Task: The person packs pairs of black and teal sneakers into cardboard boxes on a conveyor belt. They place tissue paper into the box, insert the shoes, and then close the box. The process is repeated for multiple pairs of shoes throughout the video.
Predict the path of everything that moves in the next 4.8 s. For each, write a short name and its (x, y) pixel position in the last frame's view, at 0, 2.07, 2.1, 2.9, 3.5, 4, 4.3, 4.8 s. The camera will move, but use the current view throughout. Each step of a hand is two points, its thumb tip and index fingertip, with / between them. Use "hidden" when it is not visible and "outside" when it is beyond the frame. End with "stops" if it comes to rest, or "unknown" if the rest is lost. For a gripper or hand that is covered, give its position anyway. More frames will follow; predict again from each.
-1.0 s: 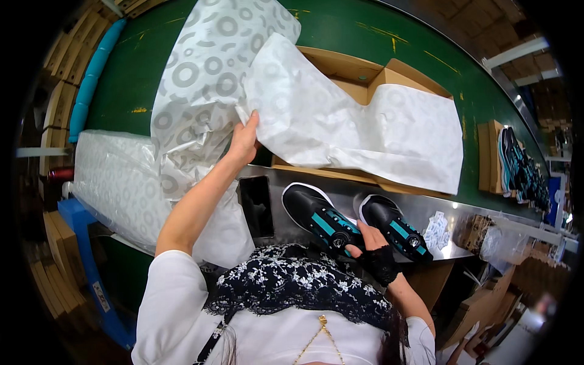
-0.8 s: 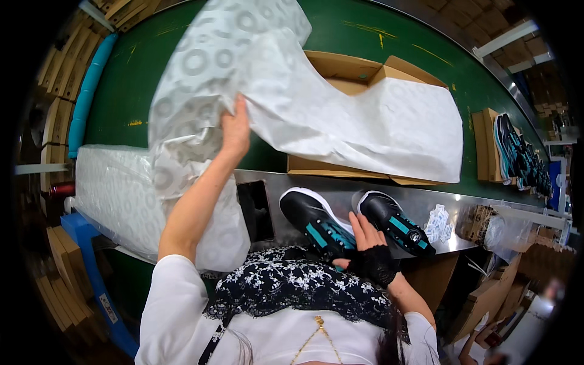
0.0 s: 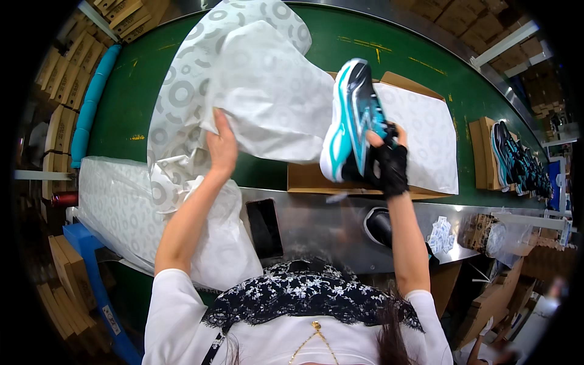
cardboard shoe box: (351, 178) (365, 180) (366, 181) (378, 129) (359, 132) (149, 161) (118, 274) (147, 354)
black and teal sneaker: (381, 226) (320, 127) (324, 129) hidden hidden hidden hidden hidden
patterned tissue paper sheet: (306, 109) (375, 126) (375, 126) (375, 126) hidden hidden hidden hidden
patterned tissue paper sheet: (182, 119) (182, 119) (182, 119) (173, 139) (239, 160) (239, 160) (238, 211) (286, 202)
left hand: (222, 112)/(232, 117) (320, 125)/(320, 142) (322, 126)/(324, 144) (158, 118)/(147, 108) (317, 121)/(329, 132) (155, 152)/(174, 141) (135, 311)/(130, 287) (224, 219)/(212, 192)
right hand: (370, 135)/(384, 125) (360, 200)/(357, 199) (364, 194)/(360, 193) (399, 190)/(409, 174) (393, 195)/(383, 171) (294, 194)/(305, 158) (258, 241)/(246, 215) (304, 195)/(302, 187)

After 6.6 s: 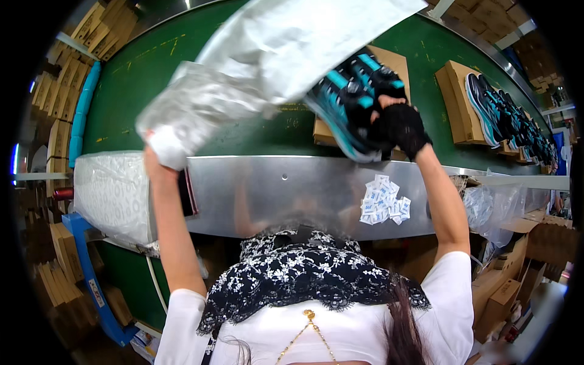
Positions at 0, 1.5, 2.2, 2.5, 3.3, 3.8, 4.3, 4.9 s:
black and teal sneaker: (342, 117) (277, 219) (277, 219) (277, 219) (266, 219) (346, 64) (292, 88) (308, 90)
black and teal sneaker: (379, 84) (264, 183) stops
patterned tissue paper sheet: (265, 59) (291, 75) (267, 96) (290, 68) (353, 90) (295, 82) (301, 80) (265, 90)
small white desiccant packet: hidden (399, 206) (324, 125) hidden hidden hidden hidden hidden
left hand: (148, 131)/(163, 125) (258, 110)/(262, 114) (138, 171)/(139, 155) (142, 165)/(147, 153) (210, 113)/(221, 104) (183, 108)/(186, 105) (202, 147)/(225, 133) (158, 126)/(163, 125)
right hand: (375, 115)/(383, 108) (402, 208)/(407, 205) (342, 62)/(335, 83) (383, 54)/(380, 62) (294, 218)/(298, 219) (358, 86)/(358, 88) (291, 110)/(310, 109) (313, 96)/(317, 99)

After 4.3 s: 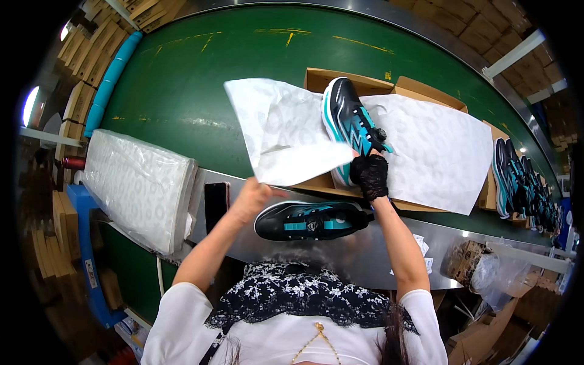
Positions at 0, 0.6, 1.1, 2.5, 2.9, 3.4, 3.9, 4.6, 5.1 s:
cardboard shoe box: (388, 96) (388, 96) (388, 96) (402, 144) (342, 131) (327, 143) (122, 217) (135, 309) hidden
black and teal sneaker: (351, 128) (366, 134) hidden hidden hidden hidden hidden hidden hidden
black and teal sneaker: (312, 221) (312, 221) (312, 221) (365, 135) hidden hidden hidden hidden hidden
black and teal sneaker: (504, 178) (504, 178) (504, 178) (504, 178) (504, 178) (504, 178) (504, 178) (504, 178) (496, 152)
black and teal sneaker: (516, 180) (516, 180) (516, 180) (516, 180) (516, 180) (516, 180) (516, 180) (516, 180) (513, 152)
patterned tissue paper sheet: (383, 141) (339, 134) (381, 135) (414, 140) hidden hidden hidden hidden hidden
left hand: (264, 182)/(282, 164) (206, 137)/(210, 136) (346, 150)/(345, 127) (365, 139)/(356, 148) (285, 141)/(284, 132) (255, 139)/(284, 138) (104, 258)/(115, 235) (139, 244)/(149, 237) (233, 203)/(237, 200)
right hand: (348, 152)/(364, 153) (371, 142)/(371, 144) (336, 192)/(345, 180) (397, 199)/(395, 196) (370, 189)/(367, 172) (376, 179)/(381, 148) (330, 216)/(338, 196) (341, 222)/(350, 204) (485, 175)/(491, 170)

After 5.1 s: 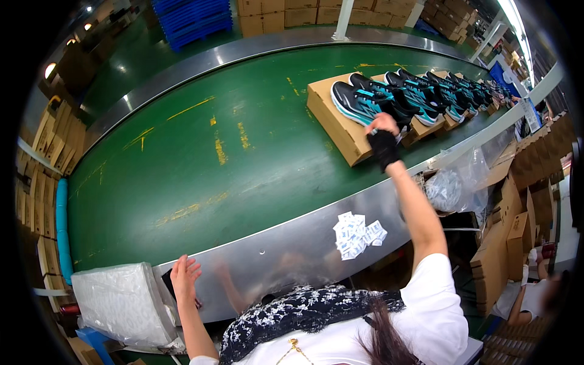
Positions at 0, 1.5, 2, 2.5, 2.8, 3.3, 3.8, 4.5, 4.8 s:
cardboard shoe box: (339, 123) (339, 123) (333, 121) (265, 159) (261, 162) stops
black and teal sneaker: (360, 107) (245, 279) (239, 279) stops
black and teal sneaker: (379, 94) (225, 233) (241, 241) stops
patterned tissue paper sheet: hidden hidden hidden hidden hidden hidden hidden (96, 284) (150, 198)
left hand: (182, 259)/(186, 256) (238, 227)/(233, 228) (298, 203)/(286, 178) (213, 224)/(207, 218) (199, 227)/(192, 219) (141, 275)/(142, 273) (140, 310)/(132, 310) (96, 242)/(98, 242) (186, 195)/(172, 174)
right hand: (367, 130)/(370, 123) (250, 262)/(258, 256) (310, 151)/(309, 147) (364, 183)/(373, 169) (337, 228)/(341, 219) (326, 180)/(326, 178) (235, 196)/(219, 184) (166, 250)/(150, 228) (267, 121)/(269, 126)

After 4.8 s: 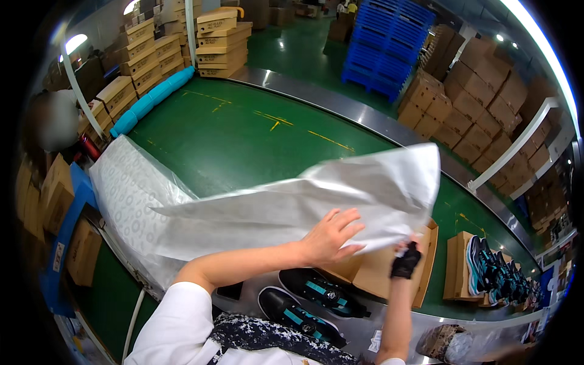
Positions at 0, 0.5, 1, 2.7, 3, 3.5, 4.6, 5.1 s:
cardboard shoe box: (383, 269) (383, 269) (383, 269) (383, 269) (383, 269) (371, 229) (343, 279) (375, 323)
black and teal sneaker: (322, 293) (322, 293) (322, 293) (336, 285) (332, 210) (343, 225) hidden hidden
patterned tissue paper sheet: (310, 210) (349, 240) (336, 224) (343, 226) (343, 226) (343, 226) hidden hidden
left hand: (359, 246)/(363, 225) (311, 224)/(317, 203) (307, 205)/(314, 183) (312, 295)/(329, 256) (314, 232)/(307, 205) (317, 214)/(321, 219) (277, 308)/(281, 248) (313, 356)/(301, 306)
right hand: (414, 235)/(413, 239) (436, 301)/(451, 300) (306, 344)/(323, 319) (335, 302)/(346, 296) (328, 296)/(338, 281) (354, 275)/(366, 270) (370, 246)/(391, 224) (404, 290)/(404, 259)

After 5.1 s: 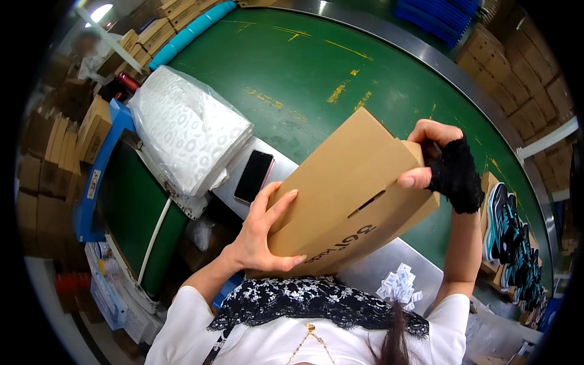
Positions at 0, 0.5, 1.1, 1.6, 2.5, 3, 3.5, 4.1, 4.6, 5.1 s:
cardboard shoe box: (347, 196) (146, 155) (169, 204) (169, 204) hidden hidden hidden hidden hidden hidden
cardboard shoe box: (488, 219) (488, 219) (450, 208) (423, 182) (423, 182) (436, 187) (424, 181) stops
black and teal sneaker: (496, 224) (496, 224) (496, 224) (420, 175) (313, 222) (336, 240) stops
black and teal sneaker: (511, 230) (511, 230) (511, 230) (448, 192) (331, 229) stops
patterned tissue paper sheet: hidden hidden hidden hidden hidden hidden hidden hidden (205, 144) (289, 127)
small white desiccant packet: hidden hidden hidden hidden hidden hidden (409, 291) (383, 144) (383, 144) hidden
left hand: (296, 257)/(293, 189) (123, 195)/(139, 193) (357, 165)/(356, 150) (447, 164)/(450, 158) (295, 221)/(300, 203) (374, 188)/(357, 183) (329, 157)/(317, 157) (329, 165)/(329, 160) (213, 147)/(203, 141) (320, 74)/(319, 82)
right hand: (401, 178)/(411, 149) (456, 224)/(445, 232) (411, 215)/(400, 225) (471, 187)/(474, 185) (359, 220)/(367, 205) (463, 231)/(478, 227) (413, 295)/(419, 297) (403, 193)/(424, 182) (378, 211)/(383, 200) (339, 197)/(365, 161)

